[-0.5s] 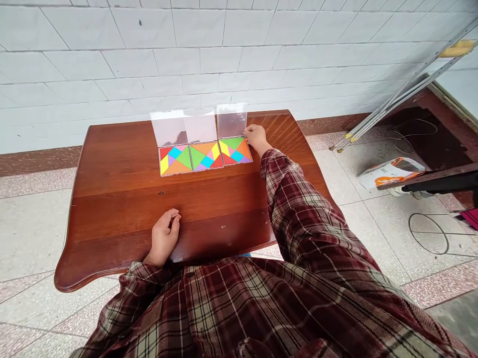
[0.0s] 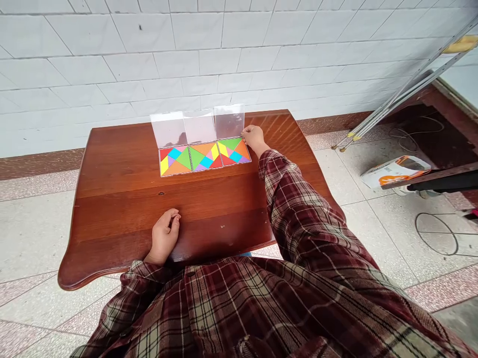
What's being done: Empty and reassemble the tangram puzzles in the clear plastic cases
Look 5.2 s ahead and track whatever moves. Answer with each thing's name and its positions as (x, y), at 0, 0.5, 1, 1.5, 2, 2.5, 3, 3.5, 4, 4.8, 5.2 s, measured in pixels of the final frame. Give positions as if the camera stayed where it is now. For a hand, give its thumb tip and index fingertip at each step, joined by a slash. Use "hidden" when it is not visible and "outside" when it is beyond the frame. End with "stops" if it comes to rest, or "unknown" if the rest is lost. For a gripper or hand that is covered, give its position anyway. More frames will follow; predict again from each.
clear plastic tangram case: (173, 147) (173, 147) (173, 147) (167, 177) (178, 208) (185, 205) (191, 207) stops
blue square tangram piece: (175, 154) (175, 154) (175, 154) (171, 188) (180, 227) (185, 234) (185, 234) (185, 234) (186, 233) (217, 222) (218, 226)
small purple triangle tangram piece: (171, 162) (171, 162) (171, 162) (168, 199) (176, 243) (179, 260) (179, 260) (179, 260) (179, 260) (179, 260) (183, 244)
yellow parallelogram tangram piece: (164, 165) (164, 165) (164, 165) (162, 200) (169, 248) (171, 272) stops
small pink triangle tangram piece: (181, 149) (181, 149) (181, 149) (176, 179) (187, 218) (192, 226) stops
large green triangle tangram piece: (184, 158) (184, 158) (184, 158) (184, 192) (195, 241) (190, 262) stops
large orange triangle tangram piece: (176, 169) (176, 169) (176, 169) (179, 205) (186, 258) (184, 282) stops
red triangle tangram piece: (164, 153) (164, 153) (164, 153) (158, 189) (165, 230) (173, 240) stops
left hand: (177, 218)/(179, 214) (177, 216)/(177, 212) (167, 178)/(168, 179) (166, 208)/(165, 212) (172, 247)/(176, 247) (171, 202)/(169, 196) (175, 207)/(172, 203) stops
right hand: (241, 134)/(243, 134) (246, 145)/(244, 143) (216, 231)/(211, 234) (215, 230)/(209, 231) (217, 231)/(211, 231) (207, 239)/(201, 233) (210, 229)/(206, 222) (196, 224)/(196, 212) (198, 220)/(194, 207) (219, 209)/(217, 202) (189, 235)/(189, 220)

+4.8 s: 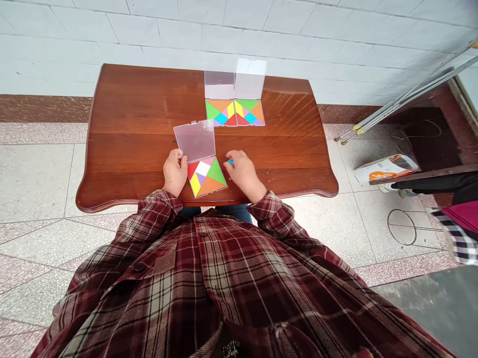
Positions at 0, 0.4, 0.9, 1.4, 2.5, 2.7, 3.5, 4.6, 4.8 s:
small purple triangle tangram piece: (201, 179) (198, 176) (210, 165) hidden hidden (235, 169) stops
yellow parallelogram tangram piece: (195, 184) (195, 184) (195, 184) (195, 184) (238, 166) (243, 164) stops
right hand: (226, 165)/(224, 159) (195, 186)/(196, 173) (208, 169)/(211, 171) (217, 169)/(214, 163) unknown

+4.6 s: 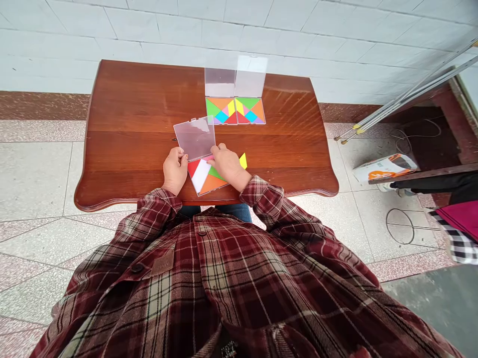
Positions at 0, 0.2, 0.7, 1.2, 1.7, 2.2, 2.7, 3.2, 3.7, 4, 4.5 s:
small pink triangle tangram piece: (209, 160) (209, 159) (227, 143) (250, 161) stops
large green triangle tangram piece: (214, 172) (214, 172) (214, 172) (214, 172) (214, 172) (219, 175) (223, 170) (264, 154) (257, 160) stops
right hand: (209, 162)/(212, 155) (210, 159)/(213, 156) (230, 144)/(228, 149) (248, 159)/(250, 164) (223, 167)/(216, 162) (216, 164)/(210, 167) (223, 165)/(218, 170) (265, 151)/(270, 156) (263, 160)/(265, 155) (222, 180)/(219, 171) (210, 184)/(215, 182)

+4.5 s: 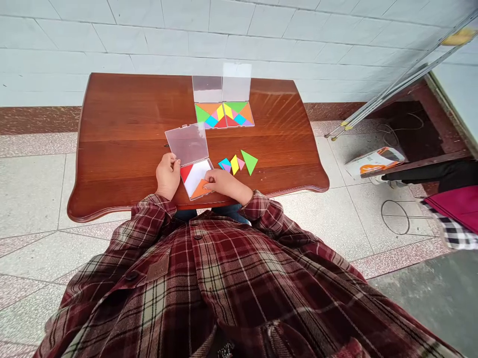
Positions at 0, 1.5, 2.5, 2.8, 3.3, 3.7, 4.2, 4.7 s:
large orange triangle tangram piece: (201, 188) (252, 161) stops
red triangle tangram piece: (185, 172) (185, 172) (185, 172) (186, 173) (206, 164) (217, 160) (202, 166) (204, 163)
right hand: (204, 188)/(209, 185) (192, 175)/(189, 170) (186, 171)/(193, 166) (186, 173)/(188, 173) (207, 164)/(213, 166) (218, 163)/(216, 163) (203, 168)/(205, 166) (213, 165)/(211, 162)

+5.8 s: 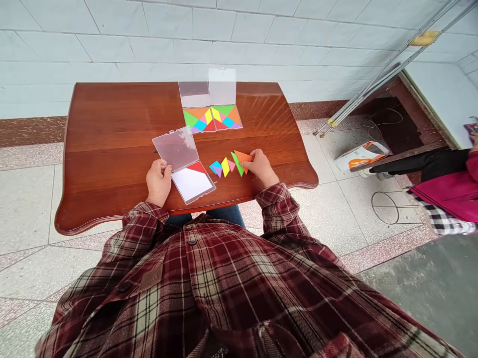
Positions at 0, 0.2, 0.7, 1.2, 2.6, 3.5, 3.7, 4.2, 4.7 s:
large green triangle tangram piece: (238, 165) (238, 165) (238, 165) (238, 165) (238, 165) (239, 162) (239, 162) (242, 165) (187, 178)
large orange triangle tangram piece: (243, 159) (244, 159) (251, 154) (250, 154) (196, 191) stops
right hand: (242, 165)/(249, 156) (244, 160)/(248, 157) (252, 151)/(254, 156) (251, 151)/(256, 155) (199, 184)/(194, 186) (242, 166)/(247, 158) (238, 168)/(245, 160) (243, 165)/(245, 160) (190, 177)/(190, 174)

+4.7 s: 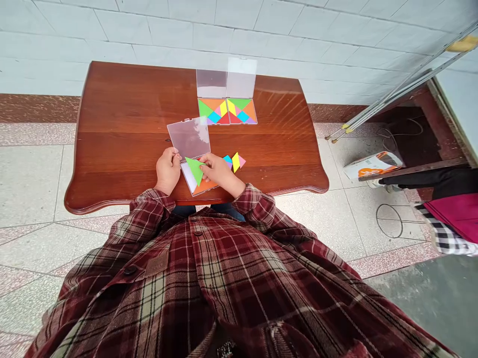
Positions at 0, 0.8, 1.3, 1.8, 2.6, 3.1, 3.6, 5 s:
yellow parallelogram tangram piece: (236, 162) (236, 162) (236, 162) (236, 162) (238, 161) (238, 159) (235, 155) (226, 148)
large green triangle tangram piece: (196, 169) (191, 179) stops
right hand: (199, 168)/(199, 165) (197, 177)/(194, 173) (207, 170)/(202, 169) (245, 159)/(242, 156) (238, 163)/(240, 156) (235, 167)/(239, 159) (243, 163)/(240, 162) (232, 152)/(228, 152)

